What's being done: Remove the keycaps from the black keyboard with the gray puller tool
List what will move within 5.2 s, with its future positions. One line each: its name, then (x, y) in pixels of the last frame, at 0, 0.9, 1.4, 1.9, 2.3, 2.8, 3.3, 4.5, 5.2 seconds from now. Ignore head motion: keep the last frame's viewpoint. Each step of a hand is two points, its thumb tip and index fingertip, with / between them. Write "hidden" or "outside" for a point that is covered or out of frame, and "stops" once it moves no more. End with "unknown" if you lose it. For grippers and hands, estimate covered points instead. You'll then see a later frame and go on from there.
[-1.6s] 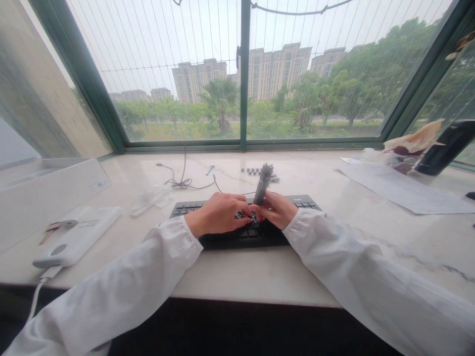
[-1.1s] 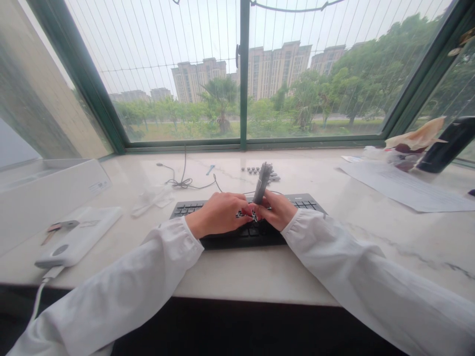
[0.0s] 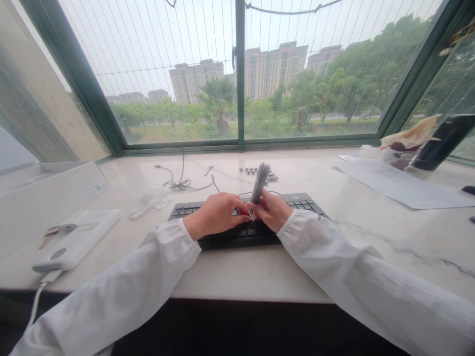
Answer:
gray keycap puller tool: (259, 185) (267, 190) (270, 191) (269, 189) (262, 185) (262, 185) (260, 185) (262, 185) (255, 185)
right hand: (248, 205)/(253, 204) (250, 215)/(265, 207) (250, 216)/(265, 207) (252, 211)/(259, 206) (248, 207)/(254, 204) (249, 207)/(256, 212) (246, 209)/(250, 210) (253, 198)/(258, 212) (248, 199)/(254, 211)

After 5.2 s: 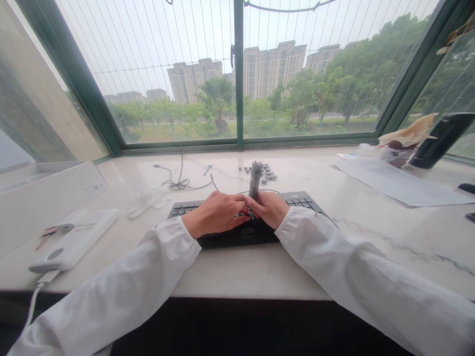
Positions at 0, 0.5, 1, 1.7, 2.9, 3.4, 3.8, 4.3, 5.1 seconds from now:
gray keycap puller tool: (254, 184) (258, 185) (253, 186) (244, 185) (245, 195) (242, 201) (245, 188) (248, 187) (264, 170)
right hand: (247, 198)/(253, 210) (249, 199)/(256, 212) (244, 202)/(245, 208) (240, 201)/(241, 202) (239, 207)/(241, 208) (241, 212)/(240, 210) (241, 203)/(244, 209) (243, 203)/(244, 208) (254, 185)/(254, 189)

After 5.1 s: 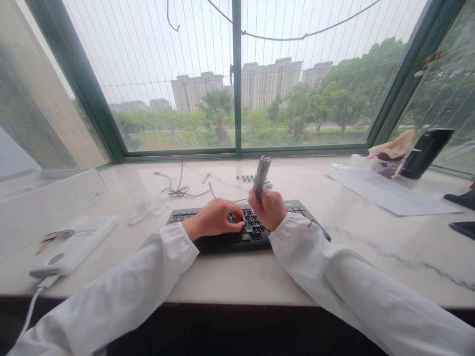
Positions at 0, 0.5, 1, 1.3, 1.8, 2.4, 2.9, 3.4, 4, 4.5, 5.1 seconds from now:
gray keycap puller tool: (260, 179) (248, 191) (256, 182) (279, 167) (272, 172) (281, 167) (280, 170) stops
small black keycap: hidden (239, 209) (240, 203) (235, 199) (233, 204) (233, 199) (239, 193) (237, 195) (245, 181) (252, 182) (252, 181)
left hand: (242, 223)/(240, 222) (237, 212)/(240, 207) (240, 207)/(240, 203) (234, 203)/(234, 200) (233, 206)/(232, 205) (234, 204)/(231, 202) (242, 193)/(239, 193) (238, 197)/(235, 195) (246, 184)/(243, 183) (254, 184)/(251, 182) (253, 183)/(251, 181)
right hand: (250, 193)/(251, 197) (243, 204)/(250, 213) (252, 194)/(258, 204) (275, 178)/(275, 185) (272, 182)/(274, 186) (280, 178)/(282, 185) stops

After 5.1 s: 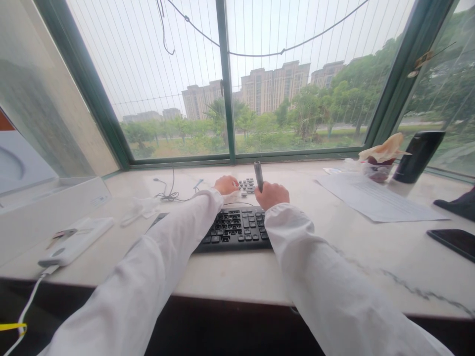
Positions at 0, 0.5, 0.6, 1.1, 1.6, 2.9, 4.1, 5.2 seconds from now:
gray keycap puller tool: (259, 178) (259, 178) (259, 178) (258, 179) (258, 176) (240, 193) (241, 193) (248, 183)
left hand: (239, 189)/(239, 187) (240, 190)/(241, 187) (240, 190)/(241, 187) (241, 188)/(241, 185) (221, 209)/(221, 210) (205, 214)/(202, 215) (214, 229)/(215, 225) (177, 208)/(162, 218)
right hand: (258, 187)/(263, 192) (258, 188)/(262, 192) (257, 188)/(263, 192) (257, 188)/(262, 193) (246, 186)/(249, 192) (224, 204)/(231, 210) (227, 202)/(233, 215) (236, 191)/(242, 207)

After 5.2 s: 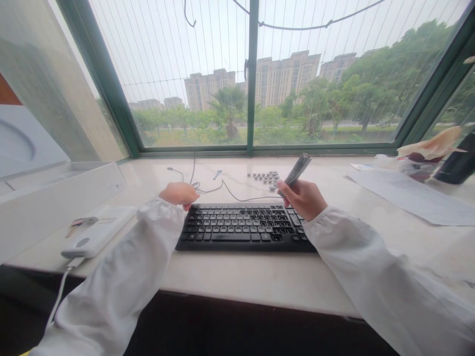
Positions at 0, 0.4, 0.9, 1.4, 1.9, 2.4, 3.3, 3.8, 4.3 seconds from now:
gray keycap puller tool: (293, 174) (289, 178) (275, 188) (272, 188) (261, 181) stops
black keyboard: (258, 226) (276, 230) stops
left hand: (202, 199)/(188, 209) (215, 195)/(201, 205) (251, 218)/(256, 214) (253, 216)/(251, 213) stops
right hand: (278, 183)/(283, 201) (272, 186)/(280, 205) (260, 197)/(270, 211) (257, 197)/(266, 213) (251, 193)/(259, 207) (252, 192)/(259, 207) (251, 192)/(258, 205) (253, 193)/(261, 205) (253, 193)/(262, 205)

